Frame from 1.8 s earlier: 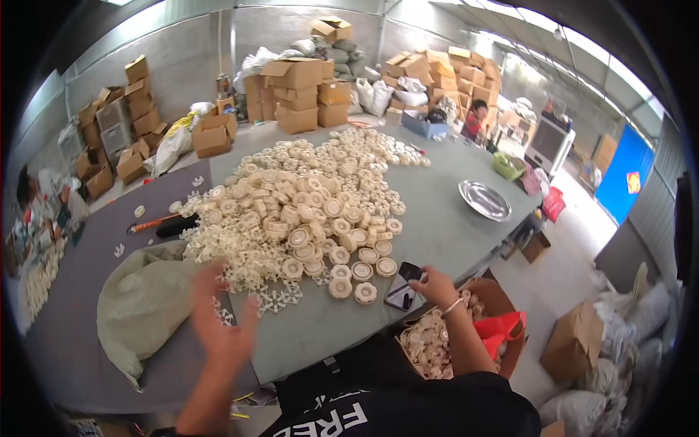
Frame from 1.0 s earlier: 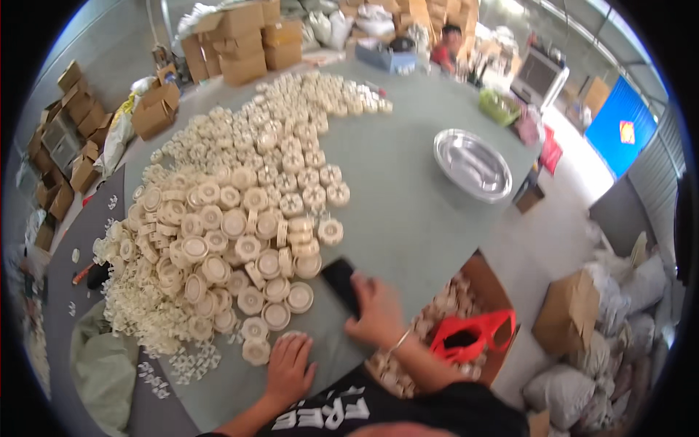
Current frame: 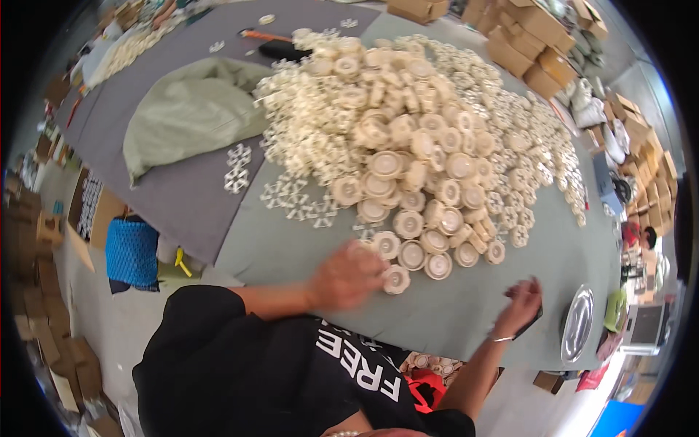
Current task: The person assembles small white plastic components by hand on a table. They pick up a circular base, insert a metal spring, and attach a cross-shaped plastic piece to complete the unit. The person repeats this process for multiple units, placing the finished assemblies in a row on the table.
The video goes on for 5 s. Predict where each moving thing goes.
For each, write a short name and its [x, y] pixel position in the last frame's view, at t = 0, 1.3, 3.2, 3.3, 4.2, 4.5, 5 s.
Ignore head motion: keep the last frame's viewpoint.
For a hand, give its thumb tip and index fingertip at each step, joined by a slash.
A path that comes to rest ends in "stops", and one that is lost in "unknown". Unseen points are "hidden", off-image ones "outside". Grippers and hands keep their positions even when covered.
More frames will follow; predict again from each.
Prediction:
black smartphone: [530, 321] [530, 321] [530, 321] [530, 321] [530, 321] [530, 321] [550, 331]
green woven sack: [191, 115] [188, 121] [200, 127] stops
left hand: [364, 283]/[384, 277] [149, 126]/[148, 134] [331, 246]/[347, 246] [333, 245]/[348, 243] [438, 283]/[461, 271] [437, 279]/[461, 268] [440, 277]/[462, 269]
right hand: [525, 282]/[530, 276] [179, 168]/[169, 150] [484, 251]/[487, 250] [496, 250]/[498, 251] [506, 217]/[516, 204] [526, 258]/[545, 250] [524, 321]/[539, 317]

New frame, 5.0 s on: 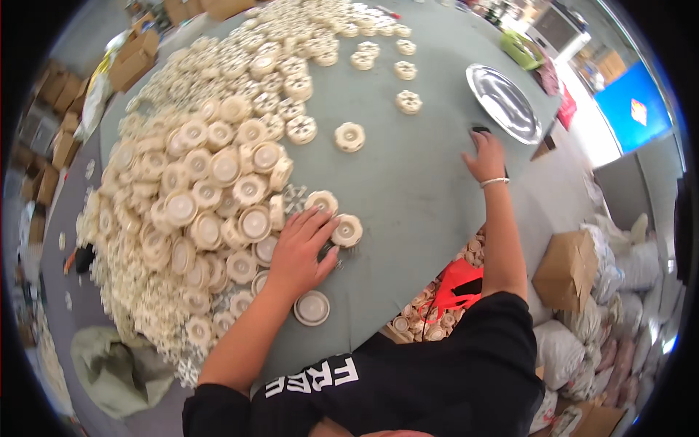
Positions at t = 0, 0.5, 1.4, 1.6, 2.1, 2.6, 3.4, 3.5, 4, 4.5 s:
round cream plastic base: [345, 231] [363, 239] [338, 320] [334, 329] [322, 347] [319, 341] [330, 339] [322, 338] [306, 341] [306, 341]
round cream plastic base: [321, 204] [321, 204] [321, 204] [321, 204] [321, 204] [321, 204] [321, 204] [321, 204] [321, 204] [351, 227]
round cream plastic base: [311, 308] [333, 338] [244, 345] [245, 352] stops
white spoked plastic piece: [293, 198] [293, 198] [293, 198] [293, 198] [293, 198] [293, 198] [293, 198] [293, 198] [368, 196] [395, 239]
metal coil spring: hidden hidden hidden [339, 320] [346, 281] [359, 232] [327, 228] [317, 231] [338, 207] [347, 228]
left hand: [331, 250]/[337, 221] [341, 345]/[343, 319] [265, 338]/[256, 328] [342, 342]/[327, 310] [324, 349]/[312, 327] [330, 360]/[325, 355] [341, 350]/[330, 323] [334, 348]/[321, 322] [342, 238]/[310, 206] [354, 252]/[341, 213]
right hand: [453, 158]/[461, 137] [359, 249]/[365, 217] [357, 311]/[354, 305] [351, 324]/[347, 321] [349, 288]/[347, 277] [356, 240]/[361, 224] [326, 235]/[325, 219] [321, 239]/[316, 221] [375, 204]/[372, 196] [398, 220]/[398, 229]

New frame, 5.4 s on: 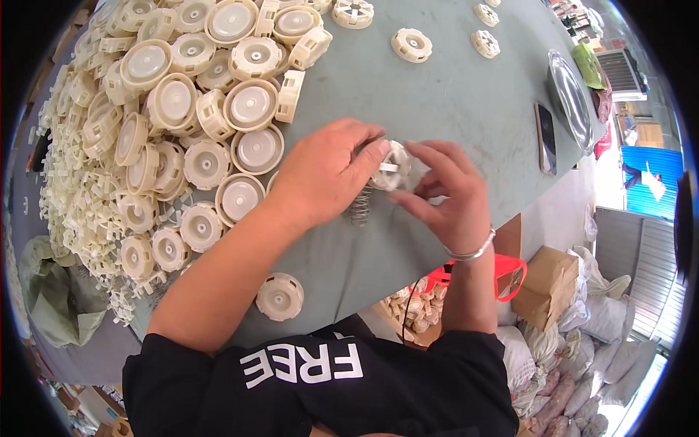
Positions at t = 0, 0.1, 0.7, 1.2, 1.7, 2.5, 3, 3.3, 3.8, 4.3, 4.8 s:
round cream plastic base: [280, 296] [280, 296] [280, 296] [280, 296] [282, 298] [306, 272] [297, 277] [297, 277] [297, 277] [297, 277] [304, 260]
round cream plastic base: [387, 165] [385, 165] [392, 156] [439, 98] [480, 62] stops
round cream plastic base: [298, 186] [298, 186] [298, 186] [298, 186] [298, 186] [298, 186] [315, 214] [341, 223] stops
round cream plastic base: [240, 199] [240, 199] [240, 199] [240, 199] [240, 199] [240, 199] [274, 172] [283, 230] [277, 280] [271, 270] [281, 225]
round cream plastic base: [234, 263] [234, 263] [234, 263] [234, 263] [234, 263] [234, 263] [234, 263] [234, 263] [235, 284] [237, 302] [238, 295]
round cream plastic base: [257, 147] [257, 147] [257, 147] [257, 147] [257, 147] [257, 147] [257, 147] [257, 147] [283, 168] [271, 182] [271, 182]
round cream plastic base: hidden hidden hidden hidden [361, 151] [375, 147] stops
white spoked plastic piece: [394, 165] [388, 163] [393, 154] [439, 95] [481, 60] [481, 60] [481, 60] [481, 60] [481, 60] hidden hidden
tangled bunch of metal springs: [360, 208] [360, 208] [360, 208] [360, 208] [357, 213] [351, 221] [354, 208] [347, 234] [335, 276] [324, 316] [335, 310]
left hand: [380, 151]/[376, 134] [381, 161]/[379, 137] [380, 144]/[376, 133] [375, 133]/[374, 111] [284, 304]/[278, 276] [292, 271]/[282, 250] [266, 200]/[258, 180] [245, 187]/[243, 171] [279, 315]/[257, 253] [252, 306]/[239, 280] [273, 273]/[273, 236]
right hand: [395, 196]/[409, 149] [386, 192]/[401, 149] [378, 175]/[403, 141] [413, 126]/[435, 86] [390, 169]/[389, 142] [367, 198]/[358, 188] [321, 221]/[329, 201] [318, 173]/[344, 146] [297, 184]/[299, 143] [305, 307]/[280, 275] [319, 281]/[316, 273]

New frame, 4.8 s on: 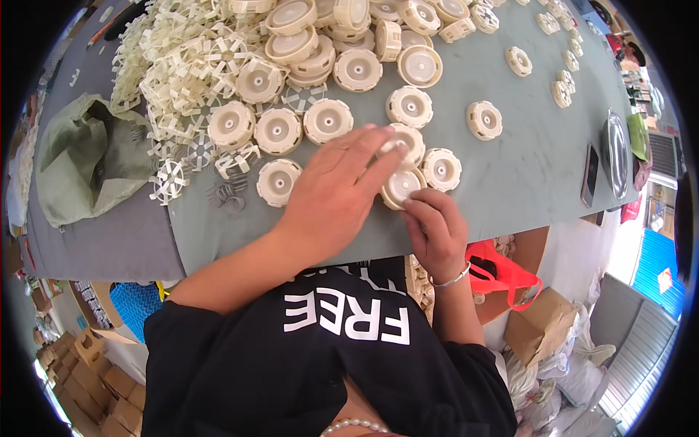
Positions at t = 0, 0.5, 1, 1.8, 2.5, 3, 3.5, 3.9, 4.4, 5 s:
round cream plastic base: [402, 186] [396, 210] stops
round cream plastic base: [402, 144] [372, 148] stops
tangled bunch of metal springs: [431, 230] [445, 226] [337, 234] [386, 215] [382, 170] [385, 182] [380, 192] [374, 190] [365, 190] [368, 172]
metal coil spring: hidden hidden hidden hidden hidden [409, 184] [482, 164] [455, 161] stops
left hand: [372, 187]/[397, 148] [365, 247]/[375, 200] [339, 240]/[355, 207] [395, 222]/[398, 205] [380, 179]/[398, 162] [384, 194]/[386, 170] [389, 200]/[399, 185] [390, 204]/[399, 178] [389, 193]/[395, 179] [368, 190]/[391, 159]
right hand: [404, 211]/[412, 198] [442, 221]/[442, 203] [360, 254]/[358, 224] [401, 238]/[403, 207] [490, 124]/[496, 123] [405, 207]/[412, 177] [475, 176]/[483, 162] [461, 179]/[471, 162] [404, 214]/[399, 194] [437, 97]/[438, 80]

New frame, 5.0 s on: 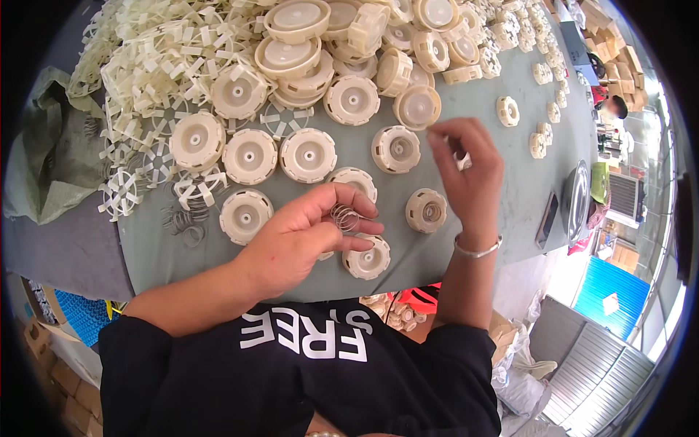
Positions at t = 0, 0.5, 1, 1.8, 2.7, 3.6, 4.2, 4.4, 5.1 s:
round cream plastic base: [417, 107] [447, 115] stops
round cream plastic base: hidden hidden hidden hidden [466, 182] [426, 215] stops
white spoked plastic piece: [286, 120] [286, 120] [286, 120] hidden [500, 164] [491, 207] [491, 207] [493, 196] [460, 247]
tangled bunch of metal springs: [345, 216] [356, 210] [370, 218] hidden hidden hidden hidden hidden hidden
left hand: [342, 234]/[370, 204] [356, 230]/[370, 198] [352, 237]/[359, 199] [373, 301]/[382, 291] [204, 235]/[202, 219] [346, 278]/[353, 265] [354, 273]/[381, 234] [354, 276]/[379, 240] [360, 278]/[388, 233]
right hand: [427, 141]/[434, 124] [445, 140]/[451, 121] [381, 233]/[383, 203] [291, 131]/[294, 131] [500, 187]/[495, 163] [369, 287]/[387, 267] [479, 216]/[494, 193] [480, 205]/[498, 184] [447, 253]/[470, 227]

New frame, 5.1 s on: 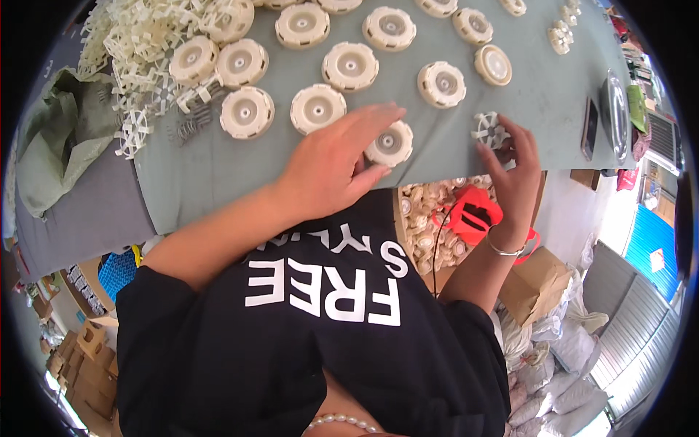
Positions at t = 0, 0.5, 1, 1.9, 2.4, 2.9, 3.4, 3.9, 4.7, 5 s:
round cream plastic base: [389, 143] [388, 145] [519, 98] hidden hidden hidden hidden hidden hidden hidden
round cream plastic base: [441, 84] [441, 84] [441, 84] [279, 164] [245, 169] [245, 169] [245, 169] [245, 169] [281, 159] [283, 163]
white spoked plastic piece: [490, 131] [386, 143] [522, 94] hidden hidden hidden hidden hidden hidden hidden
white spoked plastic piece: hidden hidden hidden [268, 29] [377, 63] [349, 131] [328, 136] [328, 136] [340, 140] [269, 166]
white spoked plastic piece: hidden hidden hidden hidden [159, 93] [168, 110] [180, 133] [211, 124] stops
metal coil spring: hidden hidden hidden hidden hidden hidden [210, 129] [361, 131] [288, 157] hidden
left hand: [382, 172]/[401, 114] [376, 159]/[385, 104] [380, 165]/[379, 104] [309, 194]/[295, 130] [231, 151]/[217, 127] [184, 113]/[177, 91] [189, 153]/[175, 121] [232, 174]/[218, 138] [291, 187]/[285, 132] [286, 190]/[275, 125]
right hand: [482, 150]/[501, 119] [399, 169]/[394, 124] [511, 129]/[527, 96] [258, 40]/[262, 19] [379, 69]/[371, 40] [359, 149]/[358, 104] [211, 151]/[203, 121] [345, 145]/[346, 108] [364, 165]/[358, 113] [314, 187]/[295, 141]

